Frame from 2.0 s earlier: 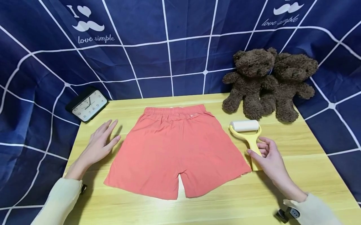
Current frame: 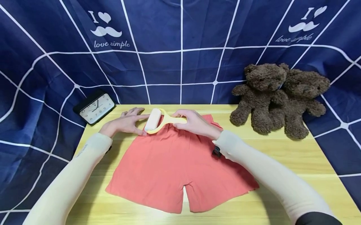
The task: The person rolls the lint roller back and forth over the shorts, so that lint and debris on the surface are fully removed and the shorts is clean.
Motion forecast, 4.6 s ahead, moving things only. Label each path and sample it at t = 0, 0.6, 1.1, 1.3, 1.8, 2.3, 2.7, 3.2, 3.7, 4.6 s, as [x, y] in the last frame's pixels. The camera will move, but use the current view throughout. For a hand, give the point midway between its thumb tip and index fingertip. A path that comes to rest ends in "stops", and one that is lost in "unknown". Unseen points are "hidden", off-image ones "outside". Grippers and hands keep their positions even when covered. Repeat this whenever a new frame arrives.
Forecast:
yellow lint roller with white roll: [167, 119] [165, 123] [169, 121] [173, 120] [189, 119] [198, 119] [209, 119] [225, 120] [240, 119] [244, 129]
right hand: [177, 123] [175, 126] [179, 123] [184, 123] [200, 121] [209, 122] [221, 121] [237, 122] [253, 122] [260, 132]

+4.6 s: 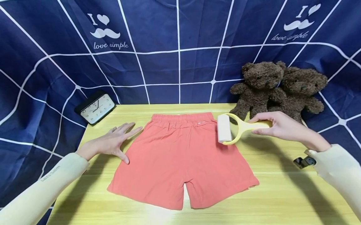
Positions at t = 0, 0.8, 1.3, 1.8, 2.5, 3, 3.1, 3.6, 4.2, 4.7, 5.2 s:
yellow lint roller with white roll: [242, 126] [183, 140] [149, 148] [145, 147] [153, 147] [164, 147] [166, 147] [180, 147] [194, 146] [210, 145] [221, 143]
right hand: [257, 129] [196, 146] [161, 151] [158, 152] [165, 152] [176, 152] [178, 152] [193, 151] [208, 149] [223, 148] [235, 145]

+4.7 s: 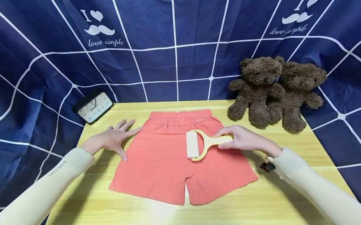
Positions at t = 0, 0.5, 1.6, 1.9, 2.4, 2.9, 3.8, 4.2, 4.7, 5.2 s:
yellow lint roller with white roll: [208, 142] [219, 140] [252, 139] [263, 140] [281, 141] [256, 143] [147, 169] [135, 173] stops
left hand: [140, 145] [140, 145] [140, 145] [140, 145] [135, 148] [125, 168] [125, 171] stops
right hand: [222, 144] [233, 142] [267, 141] [280, 143] [301, 143] [273, 149] [158, 174] [144, 178] stops

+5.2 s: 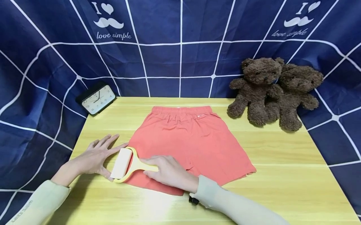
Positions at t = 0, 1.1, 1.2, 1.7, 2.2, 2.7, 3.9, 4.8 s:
yellow lint roller with white roll: [136, 164] [149, 164] [148, 164] [155, 165] [167, 165] [182, 165] [217, 163] [219, 163]
left hand: [126, 163] [130, 159] [130, 159] [130, 162] [130, 163] [130, 163] [131, 163] [194, 169]
right hand: [146, 167] [159, 167] [159, 167] [166, 168] [178, 168] [193, 167] [228, 164] [230, 165]

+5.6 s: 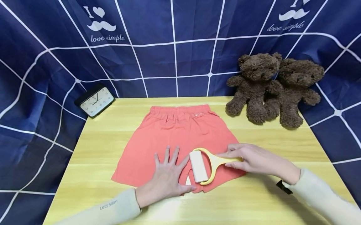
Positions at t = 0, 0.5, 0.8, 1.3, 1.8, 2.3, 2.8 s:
yellow lint roller with white roll: [215, 161] [221, 161] [226, 161] [235, 158] [254, 157] [273, 157] [296, 148]
right hand: [227, 162] [232, 161] [237, 160] [248, 159] [268, 158] [287, 159] [313, 156]

